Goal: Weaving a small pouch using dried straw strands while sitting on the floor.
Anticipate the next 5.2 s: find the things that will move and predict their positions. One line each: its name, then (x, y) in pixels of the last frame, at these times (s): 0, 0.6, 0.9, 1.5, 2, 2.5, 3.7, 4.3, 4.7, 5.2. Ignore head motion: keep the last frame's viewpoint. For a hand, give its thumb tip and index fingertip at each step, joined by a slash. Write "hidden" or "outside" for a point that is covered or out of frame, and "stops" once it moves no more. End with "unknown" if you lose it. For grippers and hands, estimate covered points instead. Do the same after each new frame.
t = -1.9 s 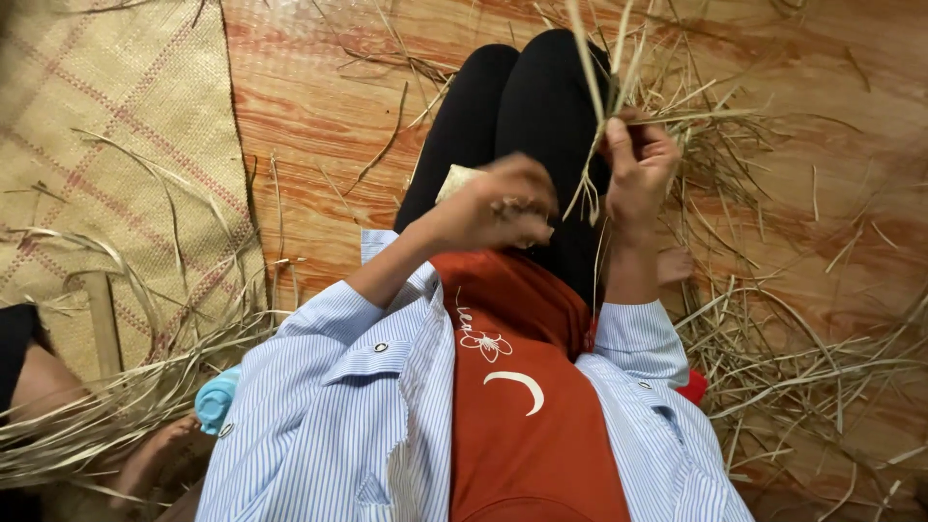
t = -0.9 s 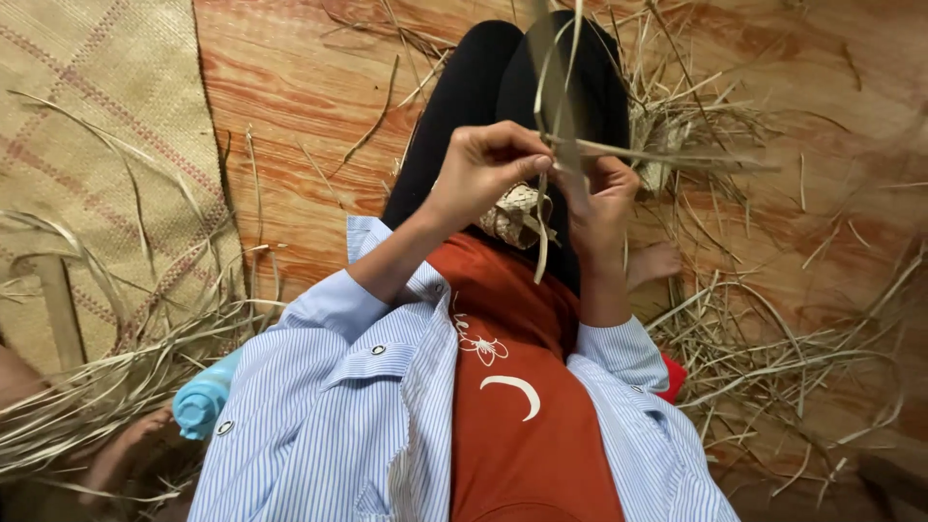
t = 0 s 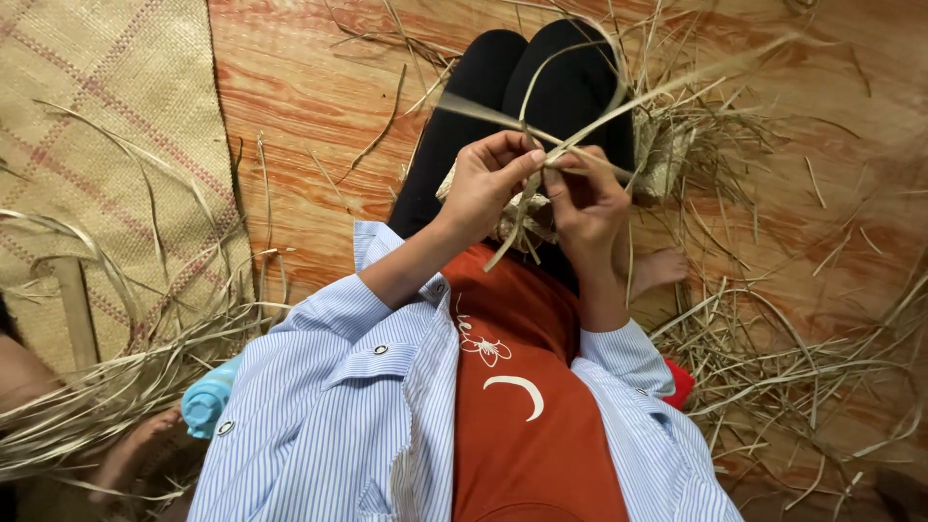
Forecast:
straw braid with loose strands: (542, 162) (536, 163) (547, 161) (497, 147) (543, 153) (546, 153) (547, 151) (541, 150) (540, 149) (554, 150)
left hand: (541, 157)/(538, 152) (552, 165)/(554, 156) (556, 163)/(552, 151) (502, 153)/(512, 151) (554, 146)/(545, 121) (559, 151)/(547, 124) (550, 158)/(544, 145) (545, 151)/(545, 147) (546, 147)/(548, 139) (537, 134)/(525, 92)
right hand: (542, 167)/(546, 164) (542, 167)/(542, 153) (572, 152)/(604, 129) outside (564, 198)/(562, 170) (561, 155)/(567, 135) (555, 151)/(562, 148) (551, 149)/(562, 143) (553, 150)/(549, 149) (560, 157)/(560, 150)

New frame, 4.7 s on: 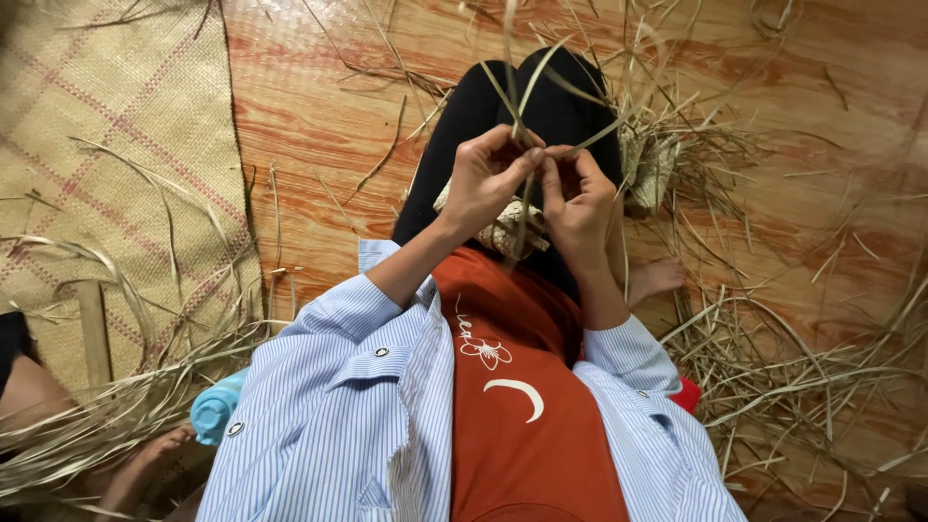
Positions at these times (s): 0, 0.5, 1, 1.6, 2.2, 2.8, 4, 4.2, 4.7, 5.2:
straw braid with loose strands: (534, 157) (547, 159) (555, 162) (565, 172) (549, 170) (540, 167) (542, 167) (545, 185) (535, 179) (544, 174)
left hand: (539, 155)/(541, 147) (530, 143)/(518, 105) (549, 160)/(552, 148) (562, 176)/(561, 166) (551, 174)/(550, 161) (545, 160)/(537, 158) (547, 166)/(547, 167) (548, 185)/(548, 172) (542, 173)/(544, 161) (543, 168)/(542, 161)
right hand: (546, 157)/(542, 156) (554, 166)/(553, 158) (563, 160)/(563, 161) (553, 166)/(557, 165) (550, 168)/(549, 174) (547, 167)/(546, 170) (546, 165)/(548, 163) (579, 145)/(572, 151) (731, 193)/(667, 196) (552, 160)/(550, 162)

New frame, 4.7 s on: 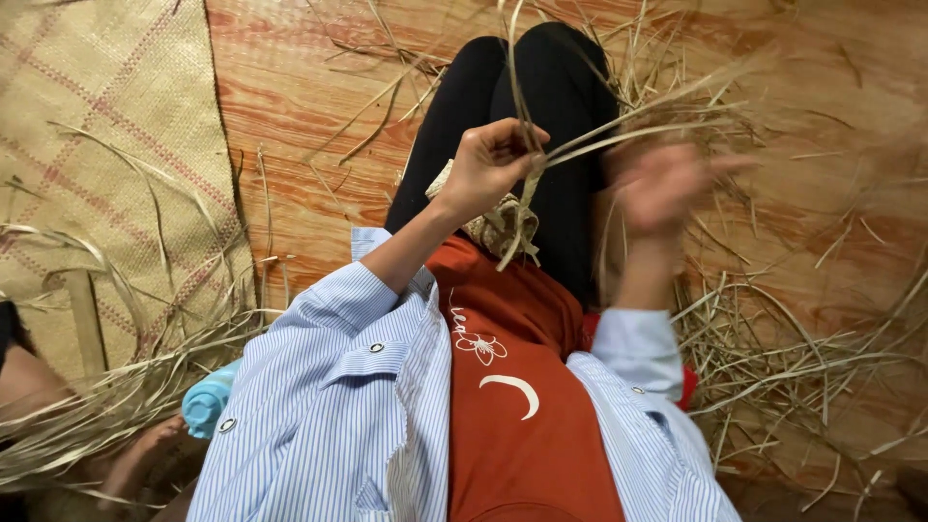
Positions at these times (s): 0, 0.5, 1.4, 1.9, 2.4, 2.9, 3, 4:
left hand: (545, 158)/(547, 144) (546, 152)/(546, 145) (550, 160)/(549, 158) (550, 151)/(544, 142) (541, 138)/(539, 143) (546, 146)/(539, 127) (545, 149)/(546, 136) (554, 156)/(548, 147)
right hand: (745, 179)/(677, 181) (555, 144)/(553, 146) (556, 160)/(552, 153) (554, 147)/(553, 148) (546, 153)/(546, 157) (545, 152)/(549, 151) (551, 149)/(555, 148) (551, 156)/(551, 155)

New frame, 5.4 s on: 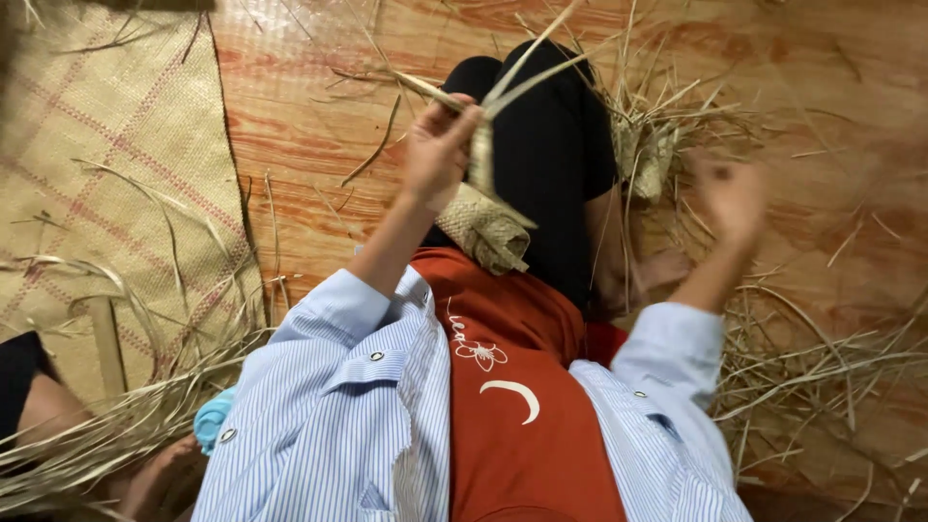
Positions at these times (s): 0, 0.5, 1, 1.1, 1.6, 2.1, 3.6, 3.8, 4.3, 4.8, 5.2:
straw braid with loose strands: (481, 122) (521, 153) (523, 153) (522, 154) (518, 151) (520, 148) (520, 154) (519, 154) (517, 152) (520, 152) (524, 156)
left hand: (472, 116)/(468, 101) (528, 145)/(523, 130) (523, 153)/(528, 145) (523, 155)/(527, 148) (521, 154)/(516, 138) (517, 148)/(511, 132) (526, 160)/(523, 147) (529, 157)/(523, 150) (518, 147)/(514, 141) (522, 152)/(521, 143) (523, 154)/(531, 152)
right hand: (704, 159)/(719, 169) (516, 167)/(518, 163) (538, 150)/(536, 151) (535, 150)/(533, 151) (525, 150)/(527, 144) (523, 151)/(526, 145) (524, 148)/(525, 147) (526, 149)/(543, 141) (525, 153)/(578, 117) (529, 148)/(534, 146) (537, 151)/(536, 152)

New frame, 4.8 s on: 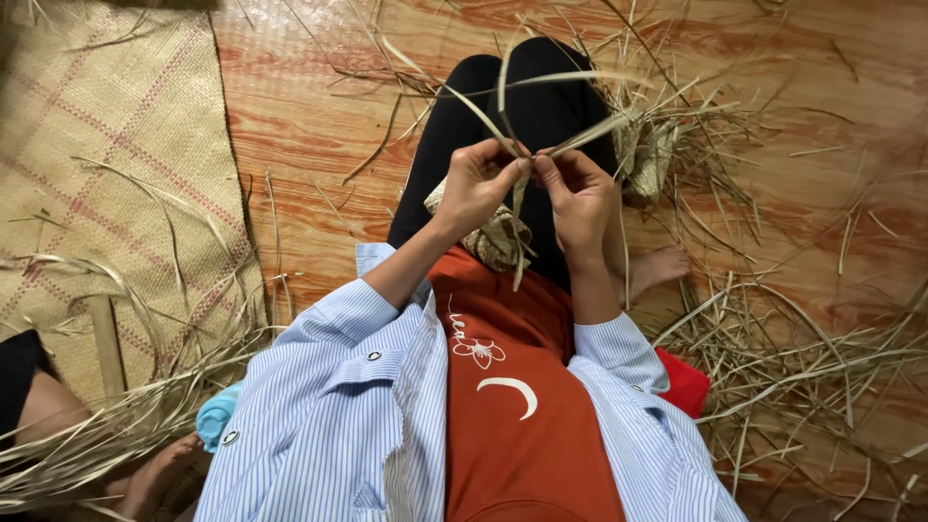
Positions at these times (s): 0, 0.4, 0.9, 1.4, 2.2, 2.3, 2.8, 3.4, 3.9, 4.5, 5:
left hand: (528, 160)/(528, 152) (530, 163)/(538, 161) (532, 165)/(529, 152) (520, 158)/(520, 147) (530, 169)/(525, 155) (528, 171)/(518, 158) (526, 172)/(525, 159) (526, 179)/(526, 163) (537, 174)/(532, 163) (527, 162)/(521, 159) (531, 157)/(530, 156)
right hand: (536, 157)/(540, 155) (542, 160)/(541, 161) (534, 160)/(534, 158) (523, 168)/(526, 162) (523, 165)/(529, 160) (522, 169)/(529, 167) (561, 156)/(565, 168) (773, 137)/(764, 126) (530, 180)/(536, 172) (526, 170)/(528, 165) (534, 162)/(537, 162)

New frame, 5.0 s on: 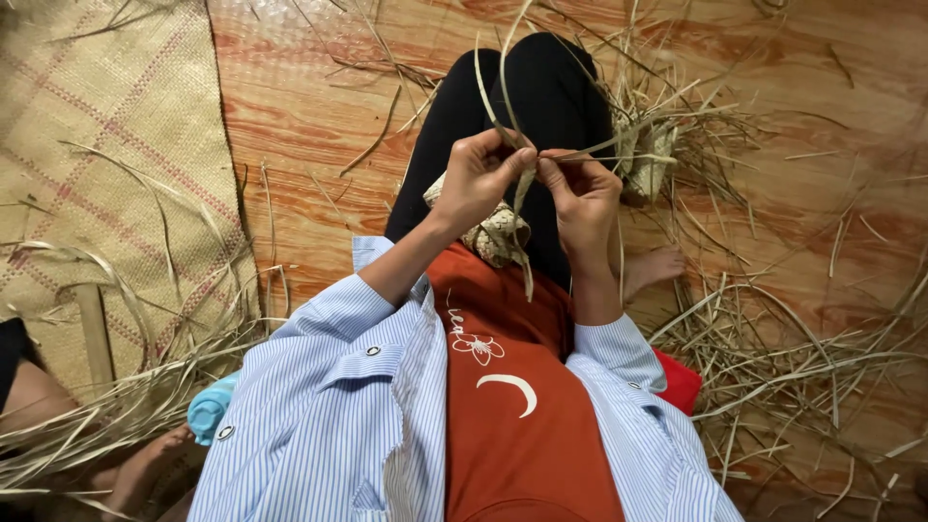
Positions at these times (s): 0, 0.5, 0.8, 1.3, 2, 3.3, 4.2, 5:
left hand: (536, 153)/(536, 152) (535, 163)/(539, 154) (540, 165)/(536, 152) (540, 161)/(540, 150) (535, 166)/(531, 153) (537, 168)/(534, 128) (545, 164)/(547, 153) (545, 159)/(541, 153)
right hand: (539, 158)/(542, 159) (544, 162)/(542, 160) (541, 160)/(542, 158) (540, 154)/(540, 152) (542, 158)/(545, 152) (535, 168)/(538, 162) (544, 168)/(538, 170) (548, 154)/(573, 139)

